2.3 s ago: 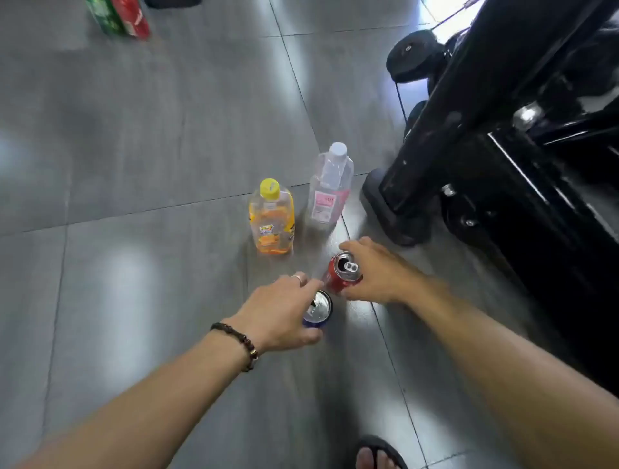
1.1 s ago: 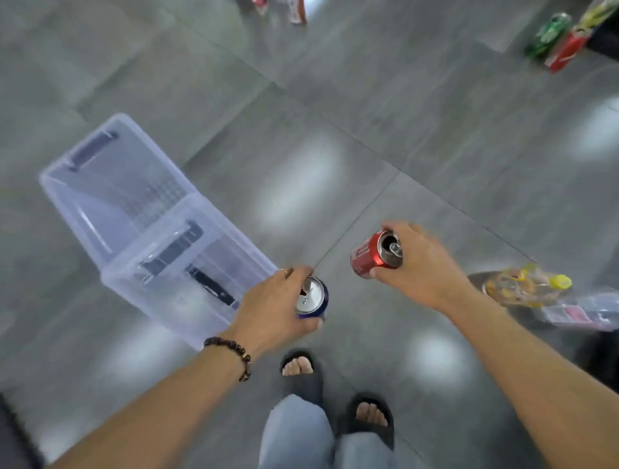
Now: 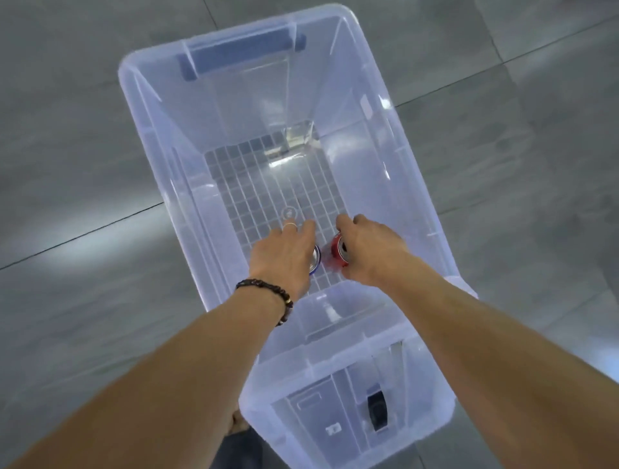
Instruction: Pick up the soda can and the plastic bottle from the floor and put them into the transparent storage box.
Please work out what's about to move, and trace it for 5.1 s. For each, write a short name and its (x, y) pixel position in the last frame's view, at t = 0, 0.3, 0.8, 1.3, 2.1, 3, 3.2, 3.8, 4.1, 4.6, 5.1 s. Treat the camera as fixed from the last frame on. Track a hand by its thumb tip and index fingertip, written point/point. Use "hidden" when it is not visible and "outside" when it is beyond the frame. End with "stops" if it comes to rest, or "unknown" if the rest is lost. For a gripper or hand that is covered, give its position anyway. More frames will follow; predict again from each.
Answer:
blue soda can: (314, 259) (314, 275) (308, 278) stops
red soda can: (339, 250) (342, 261) (356, 265) stops
yellow-capped bottle with orange label: outside outside outside outside outside outside outside outside hidden (426, 166) (331, 208)
white-capped clear bottle with pink label: hidden hidden hidden hidden hidden outside outside outside hidden outside (353, 185)
left hand: (298, 269)/(304, 223) (302, 286)/(307, 244) (310, 285)/(304, 247) outside outside outside outside unknown
right hand: (336, 261)/(342, 226) (353, 280)/(347, 234) (346, 267)/(351, 222) unknown

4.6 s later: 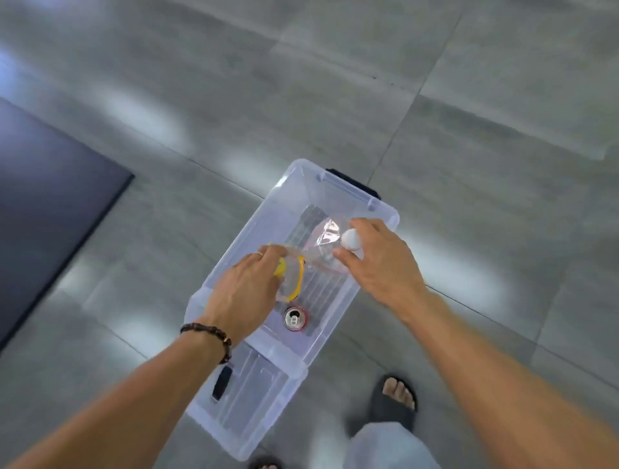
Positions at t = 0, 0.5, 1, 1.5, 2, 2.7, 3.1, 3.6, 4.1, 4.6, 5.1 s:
yellow-capped bottle with orange label: (289, 276) (304, 276) (298, 278) (291, 284) stops
white-capped clear bottle with pink label: (332, 246) (326, 279) (318, 290) (322, 294) stops
left hand: (276, 274)/(287, 248) (296, 277)/(303, 262) (292, 283)/(297, 263) (292, 285)/(299, 263) outside/(612, 320) unknown
right hand: (336, 244)/(348, 224) (323, 279)/(329, 269) (306, 291)/(318, 279) (315, 261)/(325, 230) unknown

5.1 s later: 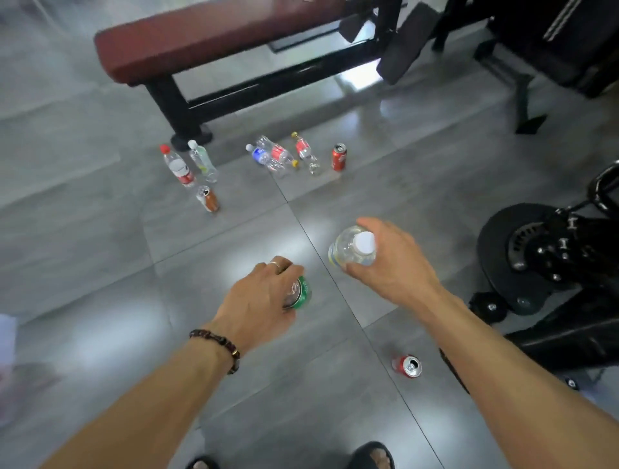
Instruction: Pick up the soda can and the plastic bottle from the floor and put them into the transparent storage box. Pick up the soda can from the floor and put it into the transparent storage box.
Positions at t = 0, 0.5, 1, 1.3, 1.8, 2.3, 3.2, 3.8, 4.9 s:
green soda can: (297, 292) outside outside outside outside outside outside outside hidden
white-capped bottle with yellow label: (352, 249) outside outside outside outside outside outside outside hidden
left hand: (287, 305)/(301, 271) outside outside outside outside outside outside outside (343, 340)/(356, 303)
right hand: (342, 265)/(354, 223) outside outside outside outside outside outside outside (401, 340)/(436, 311)

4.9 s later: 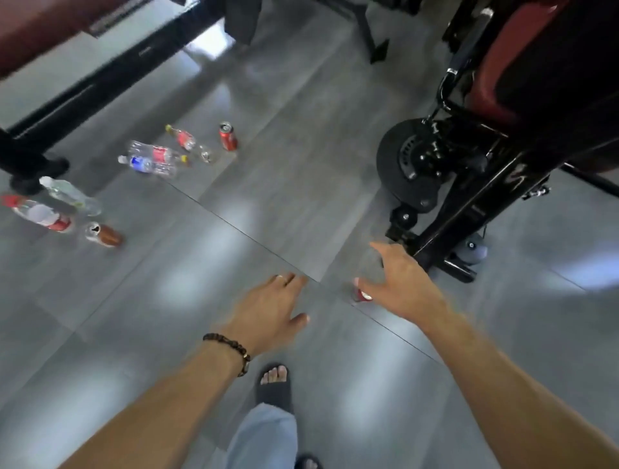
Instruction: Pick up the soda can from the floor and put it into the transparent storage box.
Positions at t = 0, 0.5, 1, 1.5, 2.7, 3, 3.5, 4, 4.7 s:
red soda can: (364, 295) (364, 295) (357, 286) (279, 227) (97, 189) (102, 193) outside outside outside
orange and white soda can: (103, 234) (103, 234) (103, 234) (103, 234) (103, 234) (109, 234) outside outside outside
left hand: (311, 305)/(308, 269) (357, 307)/(353, 290) (351, 304)/(343, 289) (269, 283)/(256, 264) (89, 227)/(79, 211) (99, 235)/(95, 220) outside outside outside
right hand: (355, 281)/(371, 244) (358, 296)/(365, 275) (355, 293)/(355, 274) (275, 235)/(277, 207) (93, 199)/(95, 182) (98, 203)/(99, 185) outside outside outside

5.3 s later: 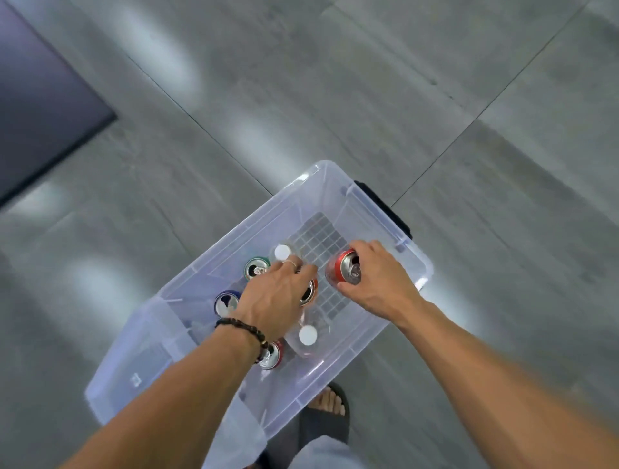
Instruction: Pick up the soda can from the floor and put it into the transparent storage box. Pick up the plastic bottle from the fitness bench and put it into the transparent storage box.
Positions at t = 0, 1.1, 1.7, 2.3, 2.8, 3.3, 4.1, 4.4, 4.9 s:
red soda can: (344, 268) (328, 290) stops

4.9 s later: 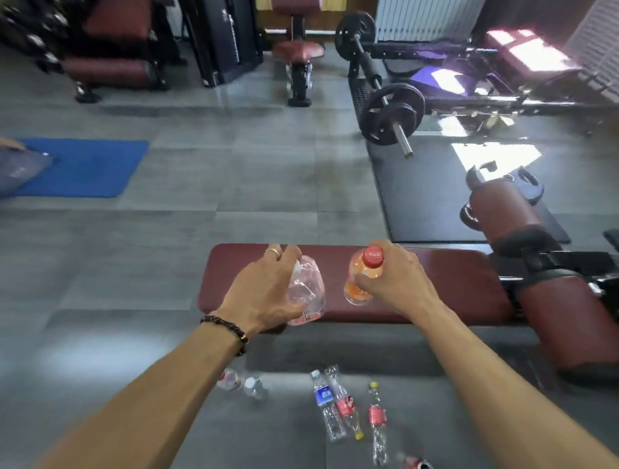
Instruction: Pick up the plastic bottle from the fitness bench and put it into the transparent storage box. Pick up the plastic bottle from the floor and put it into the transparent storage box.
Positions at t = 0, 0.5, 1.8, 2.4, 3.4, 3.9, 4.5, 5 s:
large clear pinkish bottle: (306, 289) outside outside outside outside hidden hidden hidden
red-capped bottle with orange label: (364, 276) outside outside outside outside hidden hidden hidden
red-capped water bottle: (228, 380) (228, 380) (228, 380) (228, 380) (228, 380) (228, 380) (229, 379) (213, 388)
left hand: (305, 302)/(299, 261) outside outside outside outside (126, 461)/(140, 426) (221, 388)/(230, 363) (205, 397)/(211, 378)
right hand: (353, 273)/(363, 257) outside outside outside outside/(10, 419) (188, 426)/(208, 400) (239, 387)/(257, 370) (226, 388)/(245, 371)

